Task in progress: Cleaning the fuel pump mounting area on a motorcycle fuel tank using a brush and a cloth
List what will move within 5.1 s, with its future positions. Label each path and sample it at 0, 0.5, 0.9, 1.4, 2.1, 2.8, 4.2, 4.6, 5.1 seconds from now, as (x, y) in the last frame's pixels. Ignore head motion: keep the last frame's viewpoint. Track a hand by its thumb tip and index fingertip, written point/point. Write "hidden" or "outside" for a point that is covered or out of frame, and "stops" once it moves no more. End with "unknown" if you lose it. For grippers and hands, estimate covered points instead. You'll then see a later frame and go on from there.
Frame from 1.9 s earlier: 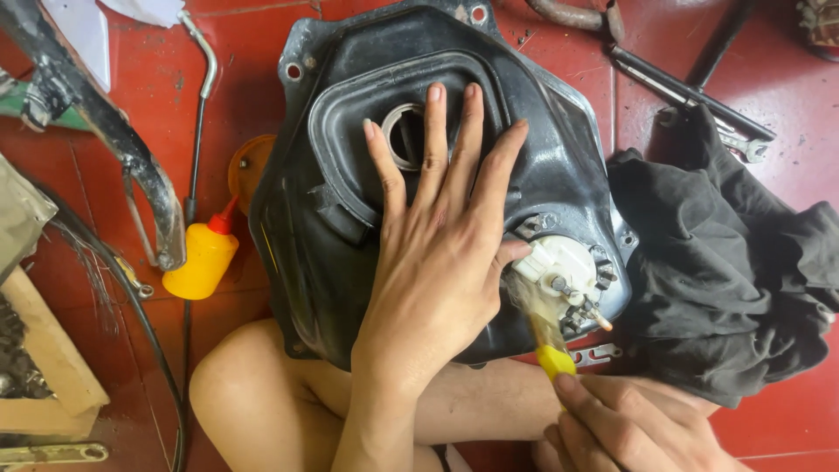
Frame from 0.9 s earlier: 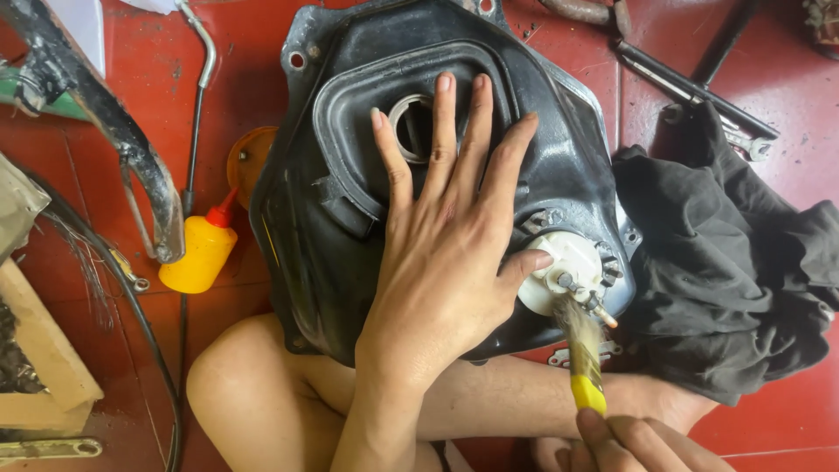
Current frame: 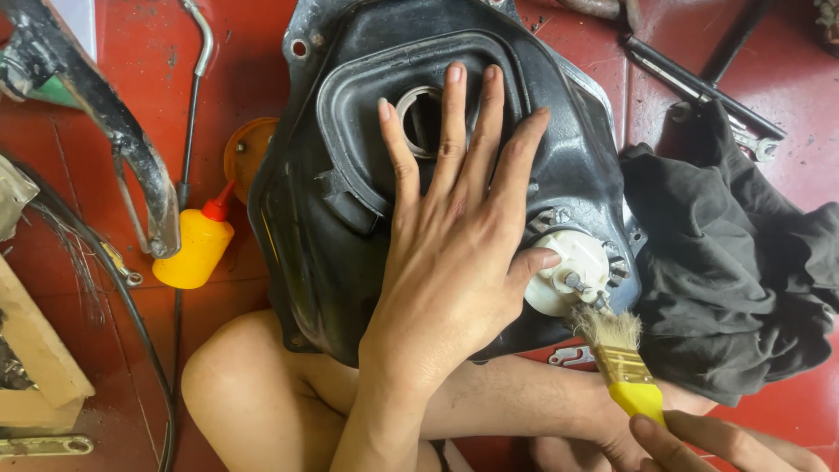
yellow-handled paintbrush: (637, 400) (638, 411) (717, 271) (669, 341) (707, 307) (718, 285) (676, 298) (679, 304) (671, 352)
left hand: (550, 263)/(537, 115) (551, 270)/(541, 120) (545, 269)/(536, 123) (540, 267)/(537, 123) (526, 258)/(544, 122) (519, 267)/(539, 121) (506, 273)/(534, 125) (508, 272)/(532, 124) (513, 262)/(530, 122)
right hand: (675, 451)/(667, 427) (624, 380)/(625, 355) (809, 275)/(747, 274) (653, 393)/(666, 356) (744, 346)/(712, 336) (800, 297)/(755, 288) (739, 323)/(701, 292) (722, 323)/(693, 318) (695, 415)/(696, 415)

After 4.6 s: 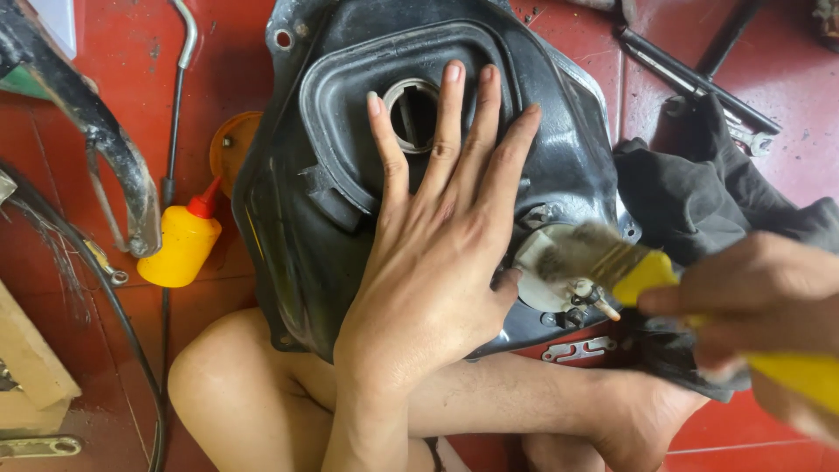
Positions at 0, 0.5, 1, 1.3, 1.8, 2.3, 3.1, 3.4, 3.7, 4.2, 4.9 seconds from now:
yellow-handled paintbrush: (671, 295) (664, 344) (589, 384) (571, 392) (641, 379) (643, 359) (569, 353) (570, 357) (630, 385) (669, 343) (682, 240)
left hand: (499, 265)/(525, 109) (504, 254)/(523, 106) (515, 253)/(530, 109) (517, 254)/(531, 110) (518, 255)/(529, 106) (519, 251)/(530, 104) (499, 214)/(523, 109) (482, 230)/(517, 107) (478, 230)/(513, 112) (467, 204)/(475, 47) (478, 176)/(456, 34)
right hand: (714, 314)/(685, 310) (687, 407)/(688, 407) (605, 436)/(615, 396) (558, 438)/(597, 411) (684, 409)/(659, 397) (673, 399)/(654, 358) (585, 406)/(599, 390) (573, 397)/(593, 402) (664, 430)/(668, 405) (706, 373)/(693, 370) (737, 295)/(706, 249)

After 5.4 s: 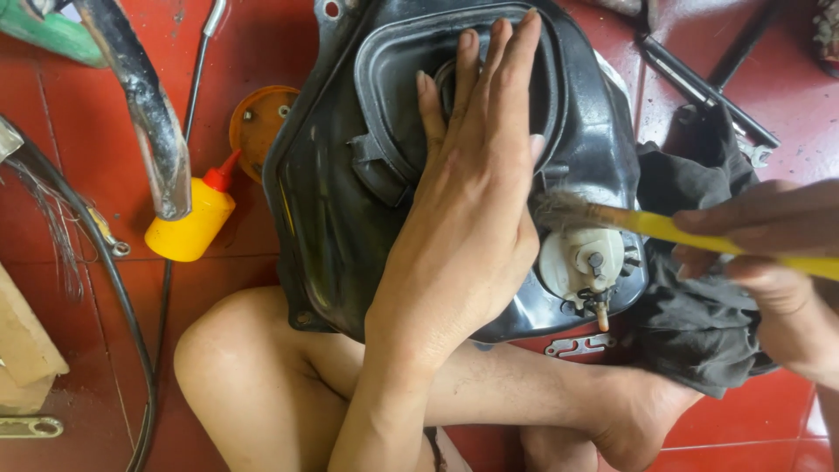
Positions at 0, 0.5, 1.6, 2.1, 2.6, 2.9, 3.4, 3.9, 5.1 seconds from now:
yellow-handled paintbrush: (682, 232) (800, 300) hidden hidden hidden (696, 151) (730, 214) (669, 284) (609, 322)
left hand: (522, 167)/(532, 33) (659, 282)/(620, 209) (615, 308)/(633, 271) (614, 280)/(615, 269) (609, 285)/(602, 271) (598, 274)/(600, 256) (610, 281)/(604, 253) (566, 353)/(575, 346) (594, 337)/(570, 317)
right hand: (733, 266)/(713, 224) outside/(835, 316) unknown

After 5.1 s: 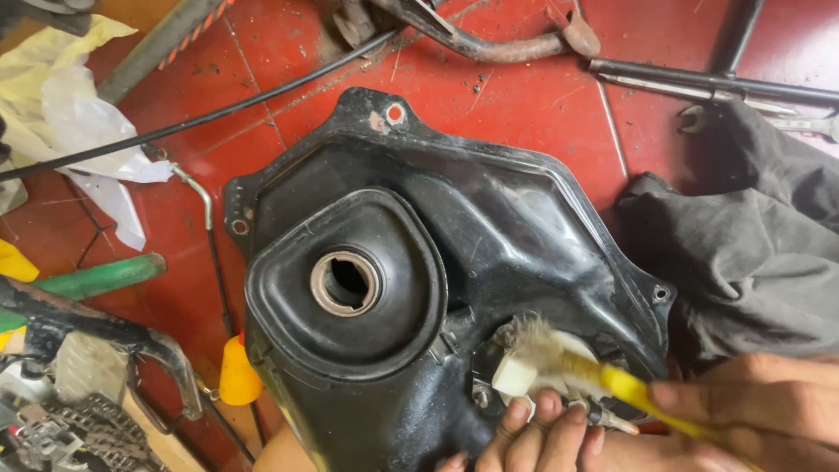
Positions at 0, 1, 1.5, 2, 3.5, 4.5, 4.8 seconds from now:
yellow-handled paintbrush: (642, 393) (708, 402) (669, 388) (658, 382) (653, 344) outside outside
left hand: (600, 435)/(577, 409) (592, 443)/(563, 416) (591, 425)/(534, 426) (590, 427)/(533, 406) (382, 352)/(329, 315) (408, 432)/(332, 406) (433, 424)/(375, 374)
right hand: (681, 426)/(677, 411) (757, 379)/(738, 405) (707, 396)/(721, 367) (721, 417)/(721, 395) (654, 354)/(664, 359) outside outside

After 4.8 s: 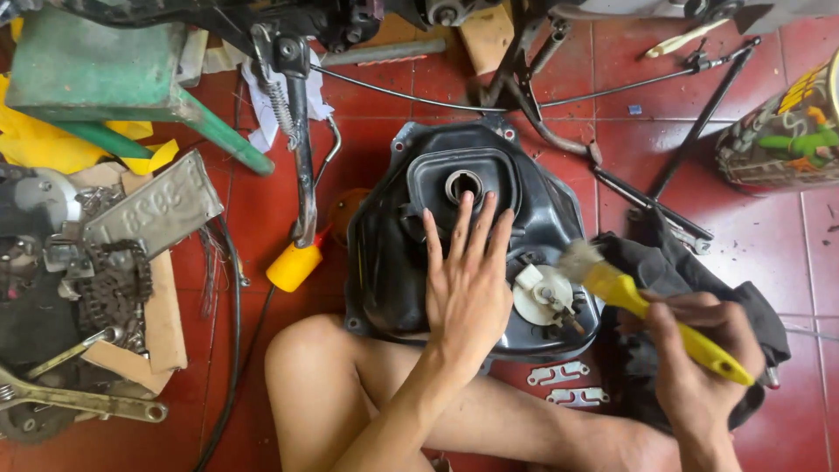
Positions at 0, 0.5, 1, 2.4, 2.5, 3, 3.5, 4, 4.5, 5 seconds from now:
yellow-handled paintbrush: (649, 309) (648, 309) (624, 327) (604, 377) (588, 377) (689, 394) (661, 382) (639, 386) (670, 407) (625, 337)
left hand: (493, 274)/(506, 210) (534, 261)/(503, 207) (533, 258)/(501, 204) (531, 261)/(500, 206) (532, 262)/(502, 208) (528, 276)/(561, 250) (547, 286)/(569, 253) (544, 285)/(571, 246) (550, 284)/(572, 245) (550, 281)/(576, 237)
right hand: (651, 312)/(671, 329) (651, 319)/(669, 332) (629, 335)/(647, 352) (610, 425)/(620, 422) (602, 439)/(606, 417) (710, 416)/(731, 426) (671, 401)/(697, 425) (661, 403)/(689, 422) (663, 401)/(682, 382) (816, 376)/(814, 357)

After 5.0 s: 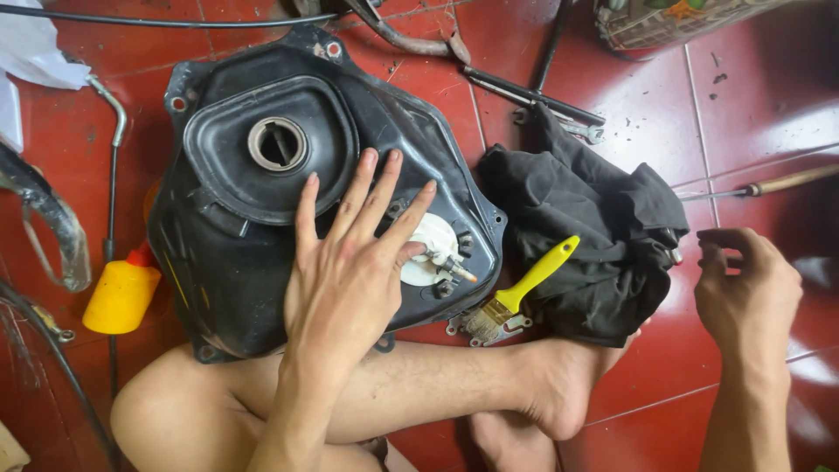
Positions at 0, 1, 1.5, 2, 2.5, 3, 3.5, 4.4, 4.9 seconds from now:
dark grey cloth: (583, 236) (566, 274) (545, 257) (533, 255) (530, 256) (527, 257) (526, 254) (545, 235) (559, 212)
left hand: (416, 246)/(433, 184) (508, 382)/(504, 370) (431, 310)/(426, 281) (422, 255)/(424, 240) (419, 254)/(418, 247) (420, 253)/(417, 256) (422, 252)/(418, 253) (423, 245)/(423, 244) (426, 255)/(438, 233)
right hand: (704, 258)/(701, 239) (553, 433)/(541, 388) (510, 359)/(515, 339) (503, 354)/(489, 323) (511, 346)/(500, 321) (508, 340)/(497, 319) (511, 331)/(502, 314) (558, 301)/(545, 274) (533, 298)/(509, 267)

